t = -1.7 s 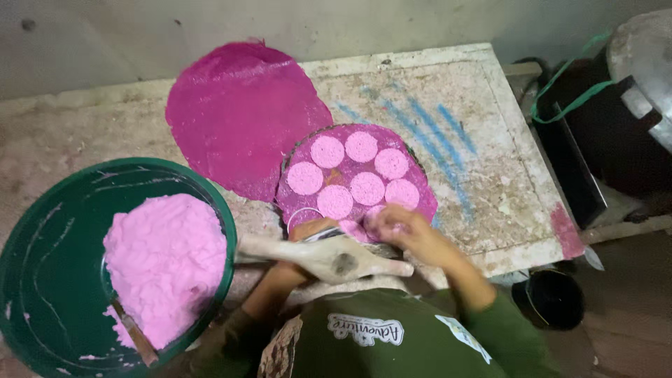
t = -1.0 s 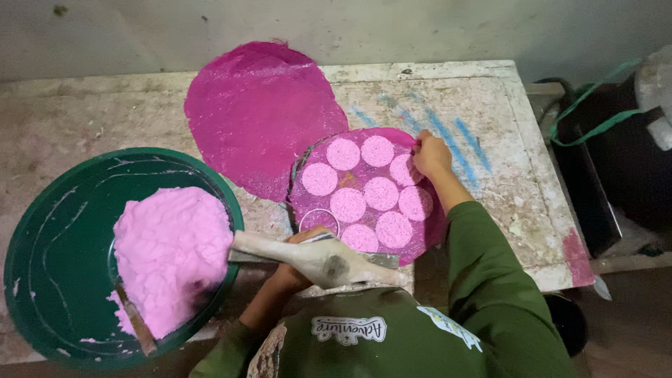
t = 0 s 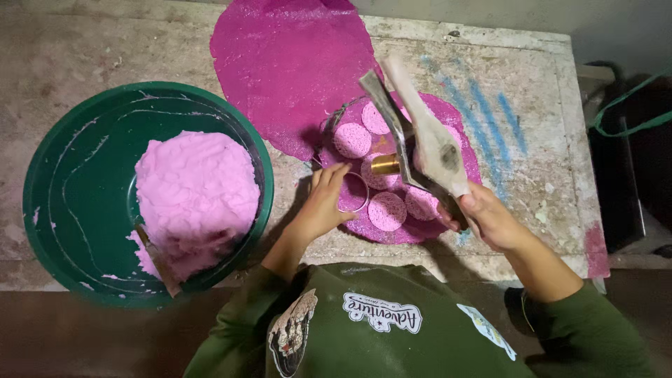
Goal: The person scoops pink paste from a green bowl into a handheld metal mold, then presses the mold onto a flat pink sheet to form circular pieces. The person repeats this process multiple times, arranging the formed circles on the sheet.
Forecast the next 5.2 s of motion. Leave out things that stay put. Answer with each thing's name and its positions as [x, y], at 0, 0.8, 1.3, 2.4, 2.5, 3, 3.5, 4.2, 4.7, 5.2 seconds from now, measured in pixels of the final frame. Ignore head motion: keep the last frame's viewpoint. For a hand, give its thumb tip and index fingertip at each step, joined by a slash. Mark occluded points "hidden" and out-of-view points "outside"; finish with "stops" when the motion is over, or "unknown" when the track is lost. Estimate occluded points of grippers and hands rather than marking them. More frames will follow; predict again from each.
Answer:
handheld lever press with brass nozzle: [430, 155] [377, 183] [358, 182] [393, 149] [408, 143] [412, 160] [300, 296] [163, 201] [83, 208] [73, 210]
narrow wooden spatula: [158, 260] [158, 260] [158, 260] [158, 260] [158, 260] [158, 260] [158, 260] [163, 236] [167, 222] [157, 213]
thin white ring mold: [350, 192] [347, 196] [347, 196] [347, 196] [348, 192] [343, 187] [337, 178] stops
left hand: [357, 218]/[346, 165] [277, 129]/[313, 141] [270, 140]/[294, 154] [321, 150]/[332, 146] [335, 185]/[338, 165] [332, 200]/[327, 158] [302, 276]/[303, 250] [172, 229]/[208, 224] [114, 198]/[92, 184] [104, 193]/[79, 184]
right hand: [469, 194]/[442, 199] [408, 186]/[413, 221] [382, 188]/[397, 202] [421, 165]/[427, 175] [437, 162]/[435, 180] [431, 189]/[424, 185] [341, 304]/[343, 257] [236, 120]/[194, 105] [207, 235]/[203, 220] [198, 222]/[208, 213]

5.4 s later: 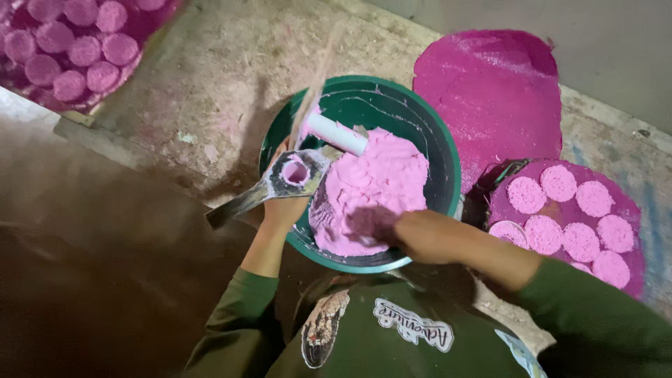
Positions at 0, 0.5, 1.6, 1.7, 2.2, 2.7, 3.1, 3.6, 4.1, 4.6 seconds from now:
handheld lever press with brass nozzle: [297, 168] [339, 188] [323, 162] [299, 153] [315, 148] [335, 165] [314, 165] [294, 155] [264, 125] [474, 268]
narrow wooden spatula: [383, 236] [422, 179] [363, 174] [372, 161] [372, 153] [390, 173] [386, 179] [376, 164] [339, 193] [339, 206]
left hand: [322, 168]/[310, 148] [354, 193]/[338, 155] [338, 174]/[322, 131] [326, 167]/[305, 128] [332, 156]/[316, 129] [344, 176]/[317, 127] [332, 182]/[322, 142] [323, 164]/[305, 130] [290, 140]/[282, 130] [473, 286]/[464, 261]
right hand: [397, 245]/[390, 244] [452, 185]/[435, 172] [417, 187]/[385, 165] [438, 181]/[407, 155] [399, 187]/[386, 158] [402, 180]/[389, 169] [443, 201]/[418, 177] [419, 191]/[402, 162] [376, 220]/[356, 190] [610, 285]/[599, 206]

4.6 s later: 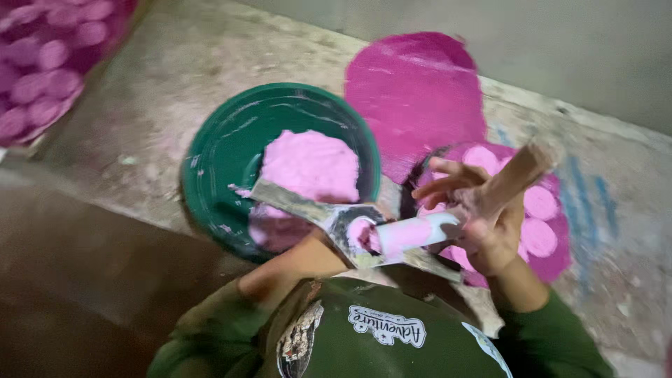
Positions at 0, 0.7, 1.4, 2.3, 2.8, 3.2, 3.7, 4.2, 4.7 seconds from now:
handheld lever press with brass nozzle: [378, 233] [527, 242] [473, 216] [501, 219] [626, 301] [611, 324] [591, 310] [610, 310] [610, 310]
narrow wooden spatula: [280, 202] [289, 217] stops
thin white ring mold: [432, 216] [432, 216] [432, 216] [445, 232] [445, 234] [442, 238] [392, 264] [396, 260] [396, 260]
left hand: [388, 253]/[383, 233] [512, 256]/[515, 230] [400, 150]/[414, 162] [417, 237]/[421, 207] [410, 256]/[427, 239] [430, 261]/[426, 209] [386, 276]/[377, 239] [412, 196]/[408, 178] [431, 178]/[425, 173]
right hand: [466, 223]/[457, 159] [586, 286]/[513, 274] [492, 240]/[483, 264] [522, 249]/[487, 263] [626, 344]/[577, 310] [576, 342]/[616, 368] [554, 331]/[607, 350] [566, 257]/[568, 254] [566, 238]/[563, 237]

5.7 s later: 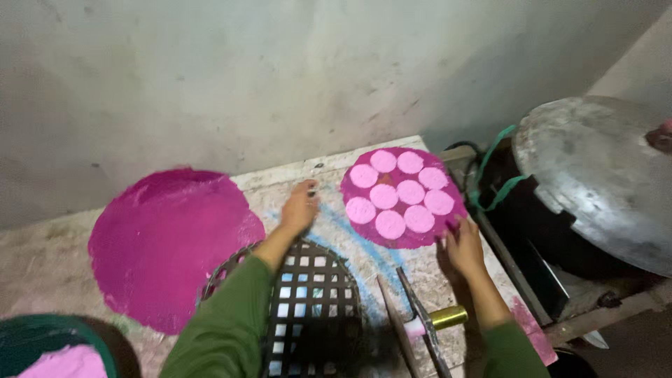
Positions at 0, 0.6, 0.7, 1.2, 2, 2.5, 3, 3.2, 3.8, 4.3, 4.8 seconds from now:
handheld lever press with brass nozzle: [420, 325] [408, 318] [408, 318] [434, 311] [458, 313] [440, 312] [440, 315] [429, 309] [332, 339] [263, 377] [209, 369]
thin white ring mold: outside outside outside outside outside outside outside outside outside [234, 371] [234, 371]
round magenta sheet: [173, 250] [173, 250] [173, 250] [173, 250] [158, 246] [255, 258] [269, 304] [263, 313] [253, 316] stops
left hand: [318, 196]/[316, 177] [199, 306]/[192, 274] [209, 309]/[195, 276] [145, 244]/[140, 238] [78, 240]/[43, 249] [276, 298]/[284, 284] [308, 365]/[314, 348] [293, 377]/[297, 353] outside [148, 334]/[210, 296] [146, 319]/[162, 326]
right hand: [441, 227]/[455, 207] [406, 371]/[440, 318] [409, 364]/[440, 314] [432, 350]/[471, 318] [453, 356]/[494, 334] [436, 352]/[475, 321] [437, 354]/[474, 325] [429, 350]/[459, 320] outside/[357, 321] [326, 367]/outside [266, 357]/[308, 377]

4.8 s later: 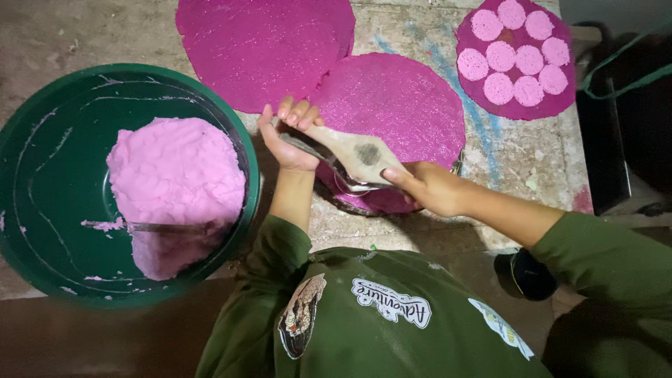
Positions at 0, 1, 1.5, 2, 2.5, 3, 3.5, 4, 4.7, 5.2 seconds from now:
handheld lever press with brass nozzle: [359, 160] [363, 163] [369, 146] [430, 148] [483, 168] [444, 159] [337, 297] [145, 212] [70, 216] [58, 215]
narrow wooden spatula: [152, 227] [152, 227] [152, 227] [152, 227] [152, 227] [152, 227] [152, 227] [138, 210] [120, 189] [192, 209]
thin white ring mold: [355, 178] [355, 178] [355, 178] [355, 178] [352, 173] [343, 125] [330, 113] stops
left hand: [266, 108]/[282, 120] [283, 109]/[293, 121] [283, 92]/[296, 106] [326, 169]/[326, 154] [358, 197]/[346, 143] [375, 179]/[385, 107] [308, 291]/[310, 280] [124, 254]/[155, 239] [107, 209]/[110, 208] [97, 207]/[83, 197]
right hand: [389, 170]/[408, 200] [387, 171]/[399, 192] [391, 160]/[399, 164] [455, 187]/[426, 183] [501, 205]/[463, 194] [437, 209]/[448, 209] [378, 320]/[380, 272] [273, 124]/[262, 120] [158, 190]/[153, 176] [236, 200]/[192, 202]

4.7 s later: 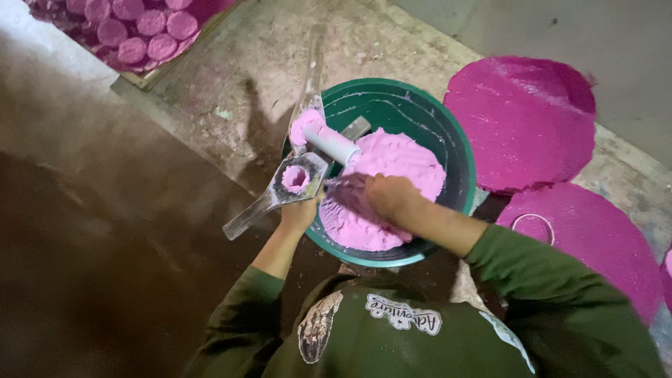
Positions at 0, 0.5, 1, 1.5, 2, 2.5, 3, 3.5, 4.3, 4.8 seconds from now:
handheld lever press with brass nozzle: [298, 173] [303, 172] [367, 204] [348, 185] [358, 185] [333, 157] [352, 154] [312, 133] [514, 358] outside
narrow wooden spatula: [346, 183] [384, 233] [450, 217] [418, 202] [419, 196] [397, 168] [391, 157] [379, 208] [382, 229] [382, 229]
thin white ring mold: [532, 232] [532, 232] [532, 232] [532, 232] [532, 232] [532, 232] [532, 232] [532, 232] [532, 232] [529, 249]
left hand: [319, 185]/[321, 185] [324, 183]/[325, 172] [384, 225]/[380, 165] [365, 199]/[368, 173] [374, 199]/[380, 160] [362, 165]/[353, 128] [363, 154]/[354, 127] [335, 155]/[337, 148] [494, 369]/[508, 343] [522, 257]/[523, 213]
right hand: [363, 199]/[364, 186] [413, 248]/[382, 226] [472, 224]/[455, 217] [486, 234]/[471, 212] [478, 235]/[469, 214] [451, 209]/[441, 181] [418, 194]/[410, 168] [394, 202]/[385, 166] outside outside

